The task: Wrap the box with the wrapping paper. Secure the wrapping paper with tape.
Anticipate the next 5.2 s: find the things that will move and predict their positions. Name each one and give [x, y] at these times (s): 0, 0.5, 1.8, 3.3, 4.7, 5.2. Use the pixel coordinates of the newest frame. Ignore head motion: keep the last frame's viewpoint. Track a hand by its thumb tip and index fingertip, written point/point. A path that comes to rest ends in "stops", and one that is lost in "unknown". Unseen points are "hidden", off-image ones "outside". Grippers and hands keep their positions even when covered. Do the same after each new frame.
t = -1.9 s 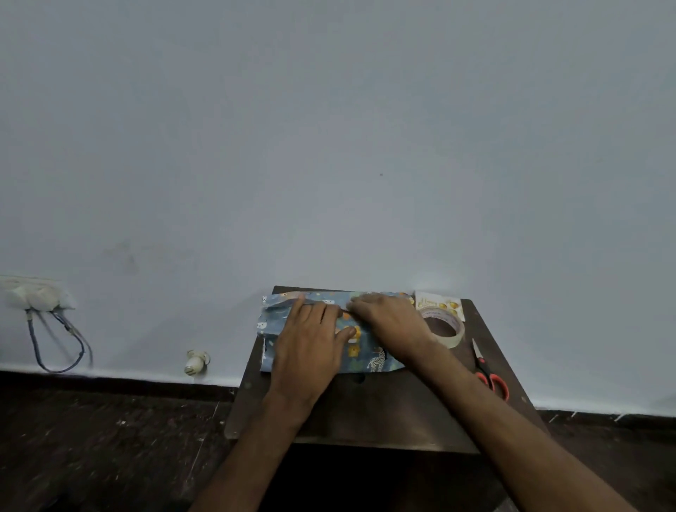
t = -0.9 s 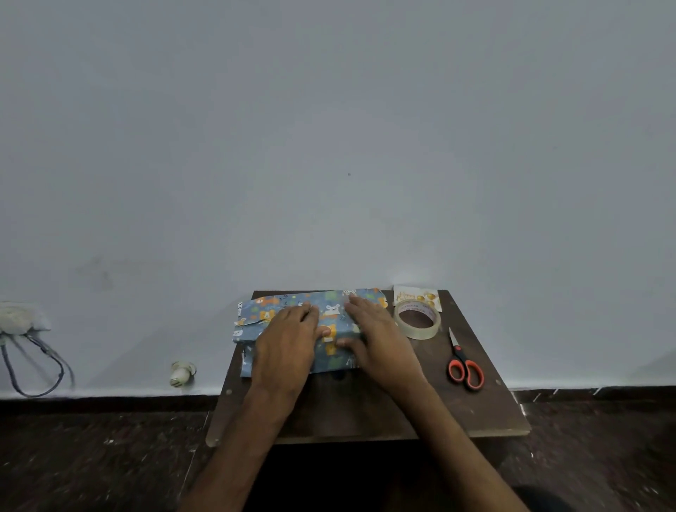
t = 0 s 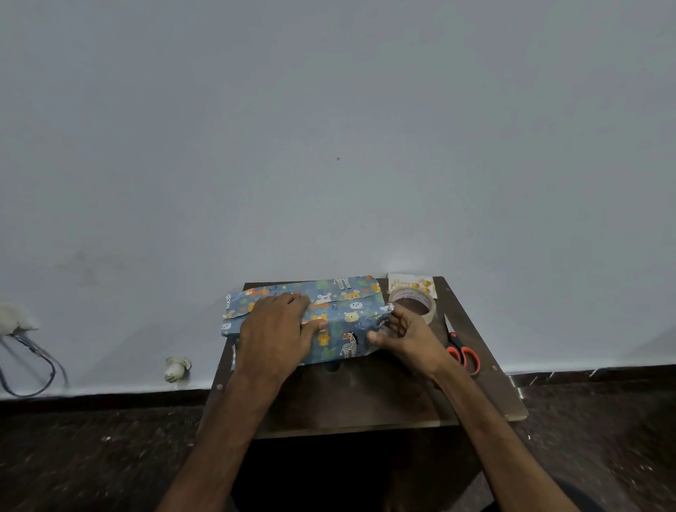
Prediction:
roll of clear tape: [412, 306] [412, 306] [412, 306] [399, 275] [296, 317] [315, 355]
left hand: [323, 316]/[307, 296] [327, 318]/[309, 293] [332, 323]/[303, 309] [308, 325]/[306, 312] [275, 289]/[291, 279] [303, 326]/[319, 316]
right hand: [370, 336]/[368, 313] [360, 337]/[359, 313] [360, 323]/[364, 314] [405, 309]/[390, 284] [332, 298]/[333, 296] [347, 302]/[347, 307]

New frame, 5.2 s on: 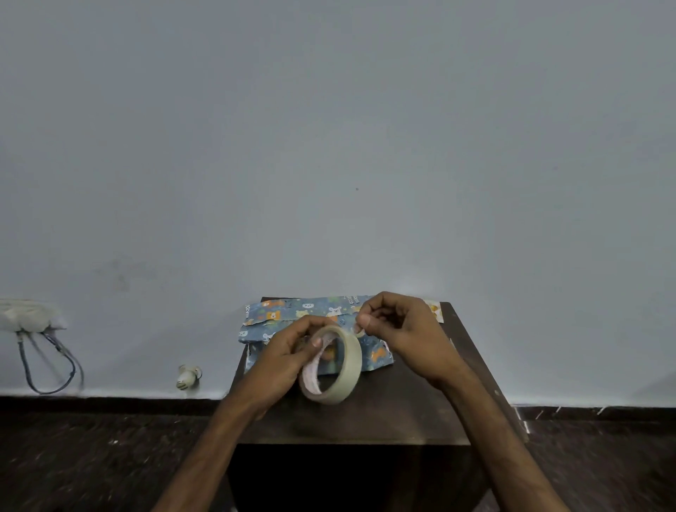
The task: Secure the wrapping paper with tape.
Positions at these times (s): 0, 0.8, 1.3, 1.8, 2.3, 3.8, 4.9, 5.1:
roll of clear tape: [331, 364] [335, 392] [344, 380] [350, 385] [357, 400] [349, 377] stops
red and black scissors: [460, 369] [460, 369] [460, 369] [460, 369] [460, 369] [459, 364] [395, 405] [390, 401]
left hand: [320, 338]/[335, 330] [363, 370]/[354, 371] [360, 379]/[359, 371] [371, 385]/[364, 372] [369, 375]/[358, 387] [366, 365]/[364, 379] [370, 370]/[366, 374] [370, 371]/[358, 365]
right hand: [362, 318]/[361, 322] [358, 364]/[350, 362] [357, 360]/[359, 364] [366, 359]/[364, 362] [362, 351]/[376, 368] [457, 371]/[471, 376] [396, 424]/[400, 418] [386, 415]/[398, 413]

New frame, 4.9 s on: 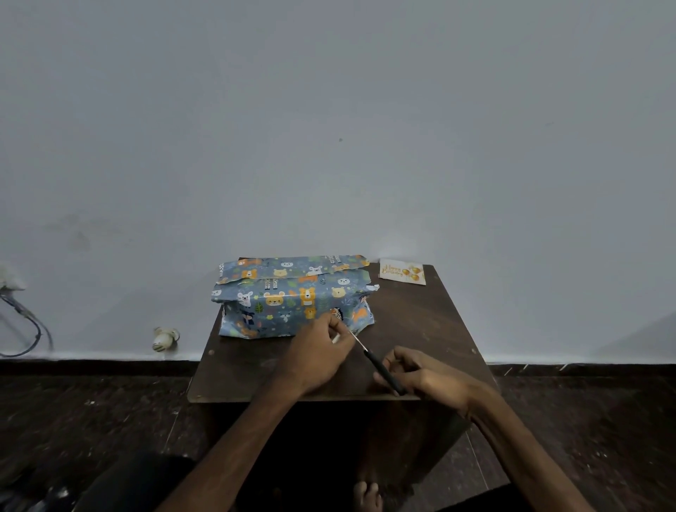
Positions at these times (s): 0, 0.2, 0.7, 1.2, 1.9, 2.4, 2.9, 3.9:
roll of clear tape: [335, 339] [334, 337] [327, 334] [334, 338] [336, 338] [332, 336] [329, 335] [331, 358]
red and black scissors: [375, 362] [369, 358] [397, 342] [423, 352] [410, 339] stops
crumpled scrap of clear tape: hidden hidden [388, 312] [405, 329] [419, 312] [427, 303] stops
left hand: [351, 329]/[346, 334] [351, 330]/[338, 325] [347, 326]/[327, 319] [348, 328]/[333, 320] [349, 330]/[334, 321] [347, 327]/[331, 319] [345, 325]/[328, 318] [344, 336]/[341, 347]
right hand: [375, 381]/[379, 375] [365, 373]/[378, 371] [396, 361]/[410, 363] [412, 329]/[424, 329] [426, 300]/[433, 301] [432, 302]/[427, 300] [375, 309]/[369, 321] [353, 333]/[346, 340]

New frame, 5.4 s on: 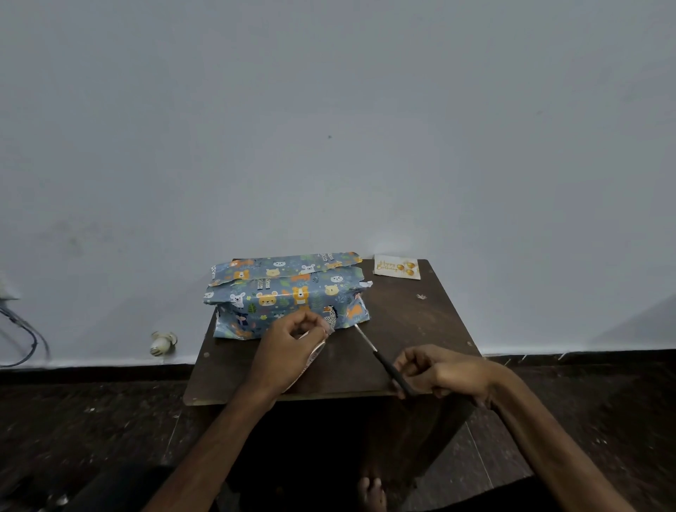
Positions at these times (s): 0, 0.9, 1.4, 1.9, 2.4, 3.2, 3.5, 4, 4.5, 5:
roll of clear tape: [311, 359] [315, 349] [315, 350] [309, 360] [320, 357] [321, 358] [322, 354] [339, 309] [439, 310] [444, 312]
red and black scissors: [384, 362] [346, 356] [347, 354] [382, 337] [410, 338] [395, 325] stops
short strip of clear tape: hidden [330, 324] [330, 326] [366, 312] [391, 318] [391, 318] [391, 318] [391, 318] [391, 318] [373, 302]
left hand: [323, 328]/[330, 333] [329, 324]/[337, 327] [326, 327]/[331, 308] [323, 328]/[321, 317] [332, 323]/[329, 316] [333, 318]/[331, 304] [330, 314]/[330, 304] [317, 269]/[328, 265] [320, 281]/[304, 258] [307, 279]/[310, 272]
right hand: [409, 392]/[393, 384] [349, 375]/[352, 372] [355, 371]/[353, 372] [390, 356]/[398, 352] [412, 333]/[420, 328] [340, 325]/[336, 327] [351, 316]/[345, 320] [341, 342]/[338, 330] [442, 327]/[434, 315] [394, 315]/[401, 324]

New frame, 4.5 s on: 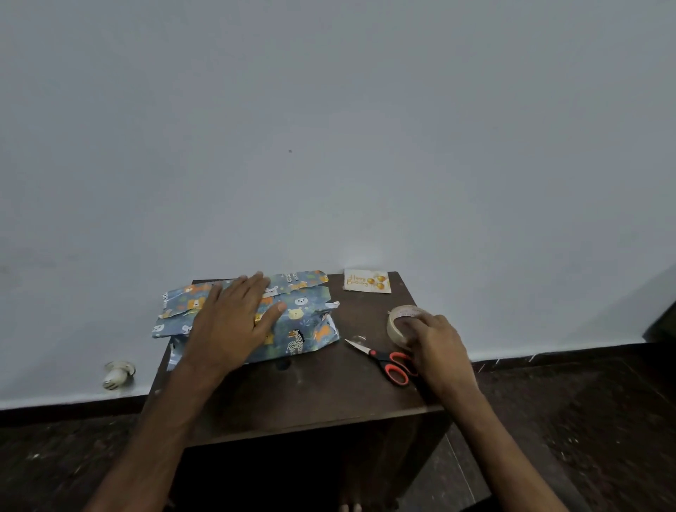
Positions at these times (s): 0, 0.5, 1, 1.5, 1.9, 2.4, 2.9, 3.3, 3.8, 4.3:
box in blue animal-print wrapping paper: [251, 319] [241, 328] stops
roll of clear tape: [409, 326] [413, 327] [413, 327] [413, 327] [413, 327] [413, 327] [413, 327] [418, 330] [336, 332] [332, 351]
short strip of clear tape: [359, 338] [340, 322] [320, 306] [300, 289] [290, 292] hidden hidden hidden hidden hidden
left hand: [281, 306]/[266, 279] [268, 303]/[272, 293] [291, 322]/[287, 302] [293, 325]/[285, 304] [297, 321]/[289, 291] [293, 324]/[288, 298] [291, 324]/[285, 298] [291, 324]/[284, 293] [324, 324]/[335, 324] [344, 368]/[346, 360]
right hand: [413, 344]/[404, 332] [363, 334]/[370, 344] [368, 313]/[371, 319] [330, 297]/[315, 291] [310, 289]/[301, 290] [347, 343]/[352, 344] [353, 310]/[347, 311] [425, 339]/[420, 333] [355, 356]/[352, 349] [348, 346]/[349, 331]

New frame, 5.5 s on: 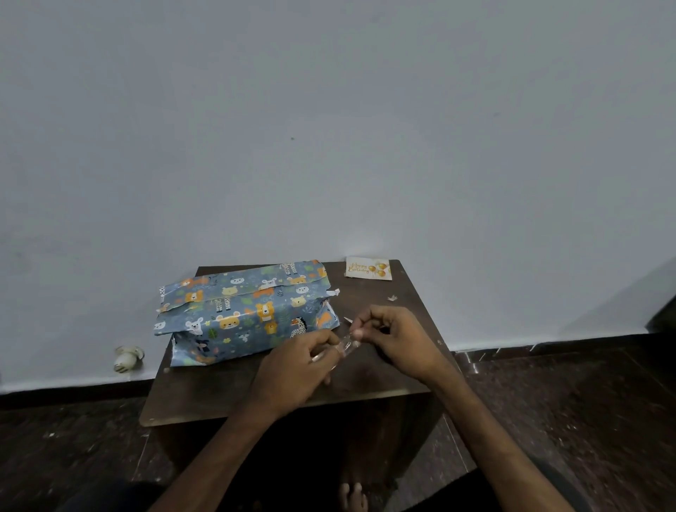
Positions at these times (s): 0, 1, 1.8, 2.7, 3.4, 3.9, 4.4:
roll of clear tape: [322, 356] [317, 350] [319, 352] [319, 349] [315, 354] [319, 346] [339, 302]
red and black scissors: [352, 323] [381, 360] [356, 361] [380, 342] [402, 347] [402, 347] hidden
short strip of clear tape: [348, 343] [329, 335] [340, 333] [363, 320] hidden hidden hidden
left hand: [342, 344]/[345, 354] [324, 331]/[333, 343] [323, 331]/[341, 320] [325, 331]/[326, 312] [324, 325]/[320, 307] [316, 321]/[318, 305] [304, 282]/[307, 279]
right hand: [354, 334]/[353, 335] [396, 389]/[381, 370] [357, 378]/[357, 372] [387, 345]/[396, 343] [330, 332]/[329, 335] [346, 321]/[337, 326] [340, 338]/[337, 321]

